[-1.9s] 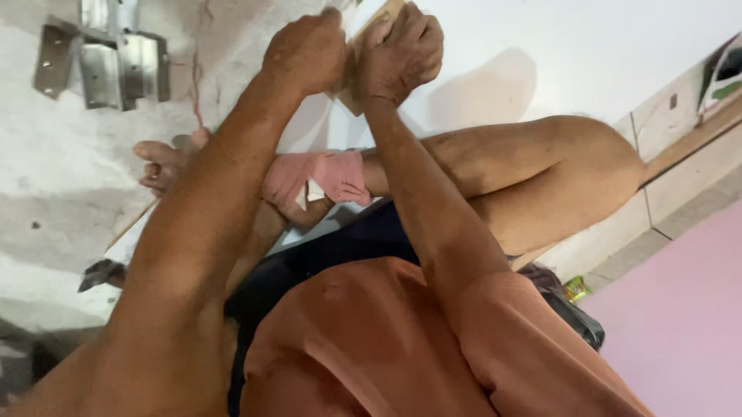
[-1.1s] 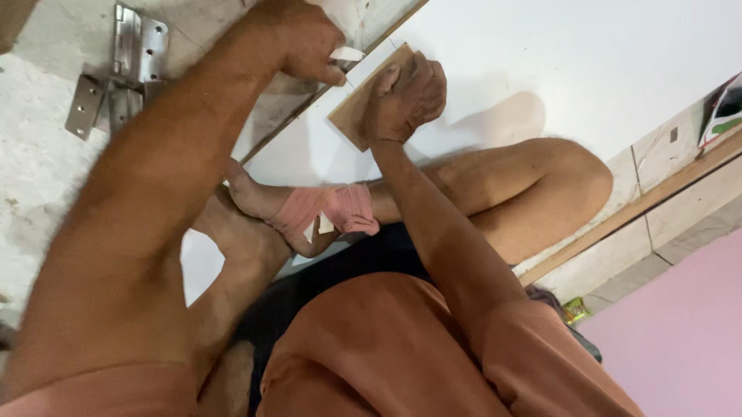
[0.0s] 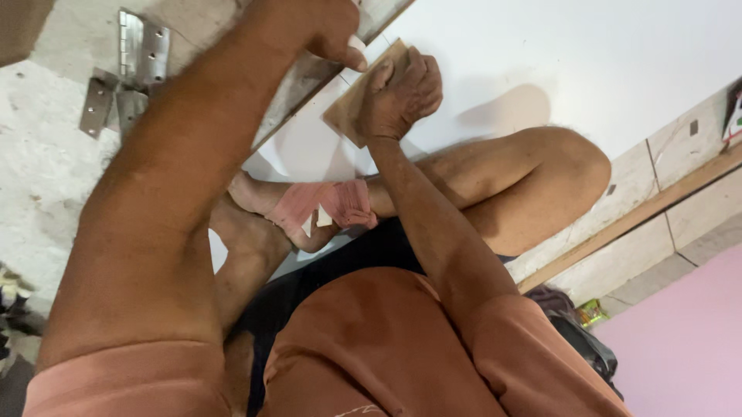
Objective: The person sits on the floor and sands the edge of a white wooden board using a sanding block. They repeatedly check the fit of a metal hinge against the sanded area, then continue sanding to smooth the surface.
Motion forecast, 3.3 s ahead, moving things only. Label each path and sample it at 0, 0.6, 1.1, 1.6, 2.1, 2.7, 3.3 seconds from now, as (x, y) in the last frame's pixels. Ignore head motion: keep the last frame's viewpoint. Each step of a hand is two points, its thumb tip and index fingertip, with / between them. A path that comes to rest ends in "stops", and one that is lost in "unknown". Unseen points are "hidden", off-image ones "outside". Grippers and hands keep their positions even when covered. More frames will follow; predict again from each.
small flat wooden block: (363, 94) (363, 91) (363, 88) (387, 87) (383, 88) (378, 88) (377, 91)
white-handled utility knife: (354, 43) (329, 41) (352, 56) (313, 28) outside (351, 40) (349, 44)
left hand: (364, 66)/(333, 42) (346, 61)/(340, 61) (341, 70)/(335, 69) (332, 54)/(313, 53) outside (350, 45)/(333, 45) (349, 50)/(329, 55)
right hand: (389, 62)/(418, 46) (387, 56)/(416, 40) (387, 52)/(410, 37) (421, 56)/(438, 47) (416, 61)/(433, 50) (410, 64)/(427, 50) (407, 67)/(427, 53)

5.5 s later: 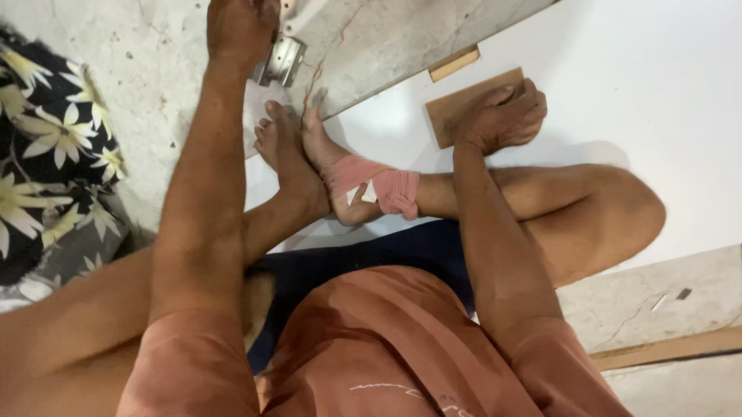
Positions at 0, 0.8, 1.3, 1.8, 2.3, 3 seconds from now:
small flat wooden block: (473, 108) (509, 96) stops
steel cranked hinge: hidden (393, 62) (421, 48) (416, 21) (449, 47) (450, 60)
right hand: (511, 88)/(531, 82) (414, 101)/(420, 44) (426, 66)/(434, 43) (487, 25)/outside outside outside/(530, 16)

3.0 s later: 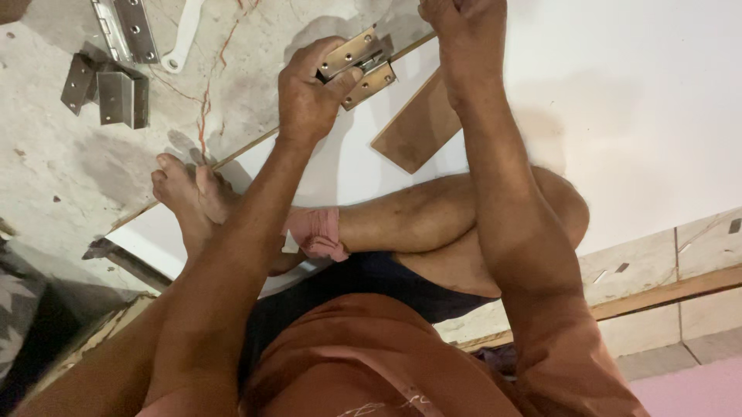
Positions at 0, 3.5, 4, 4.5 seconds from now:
steel cranked hinge: (359, 67) hidden (406, 72) (398, 69)

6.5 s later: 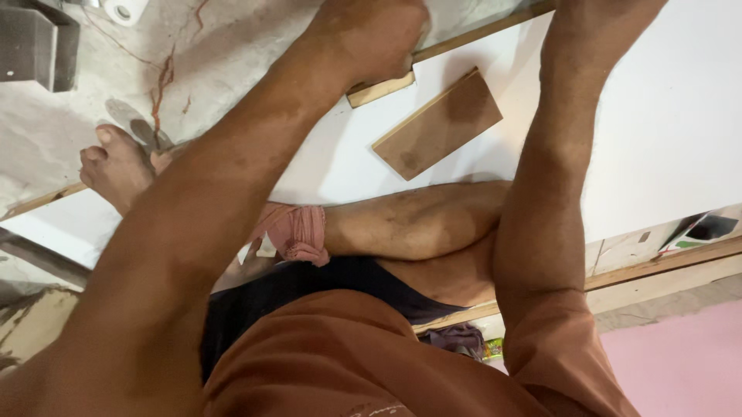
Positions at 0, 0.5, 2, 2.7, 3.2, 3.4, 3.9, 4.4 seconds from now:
left hand: (392, 48)/(400, 49) (373, 62)/(379, 53) (383, 75)/(396, 80) (386, 83)/(404, 85) (377, 88)/(395, 90) (374, 92)/(398, 87) (375, 92)/(399, 83) (373, 95)/(392, 89)

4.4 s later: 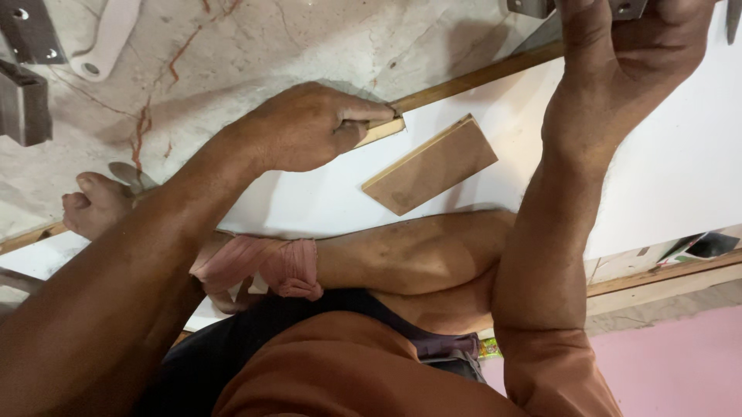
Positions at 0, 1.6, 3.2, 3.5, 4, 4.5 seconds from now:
white-handled utility knife: (114, 34) (262, 70) (356, 120) (348, 121) stops
left hand: (362, 132)/(383, 122) (237, 120)/(244, 86) (319, 155)/(352, 120) (312, 165)/(338, 124) (313, 147)/(340, 114) (316, 144)/(344, 110)

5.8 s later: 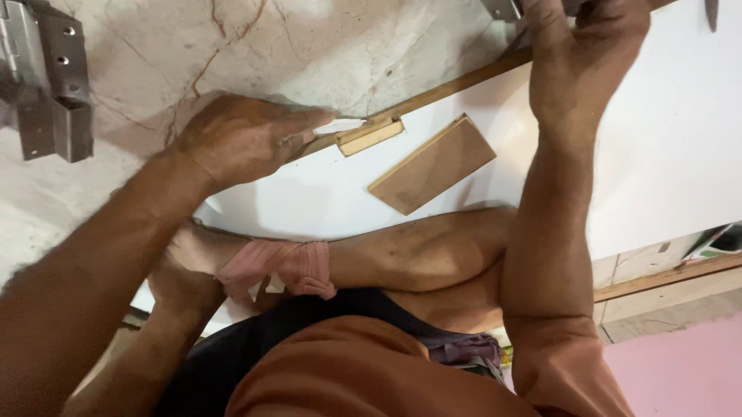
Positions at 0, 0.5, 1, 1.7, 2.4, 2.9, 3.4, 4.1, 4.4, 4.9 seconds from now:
white-handled utility knife: (330, 127) (349, 122) (350, 123) (352, 122) (350, 123) (340, 125) (361, 127) (367, 134) stops
left hand: (313, 144)/(330, 117) (329, 139)/(347, 109) (331, 140)/(345, 111) (332, 140)/(347, 111) (323, 141)/(337, 115) (323, 140)/(336, 107) (322, 151)/(350, 117) (323, 159)/(357, 130) (323, 155)/(359, 128) (326, 153)/(361, 126)
right hand: outside/(547, 6) outside/(534, 6) outside/(538, 9) outside/(533, 13) outside/(551, 15) outside/(549, 12) (539, 1)/(554, 33) outside outside outside

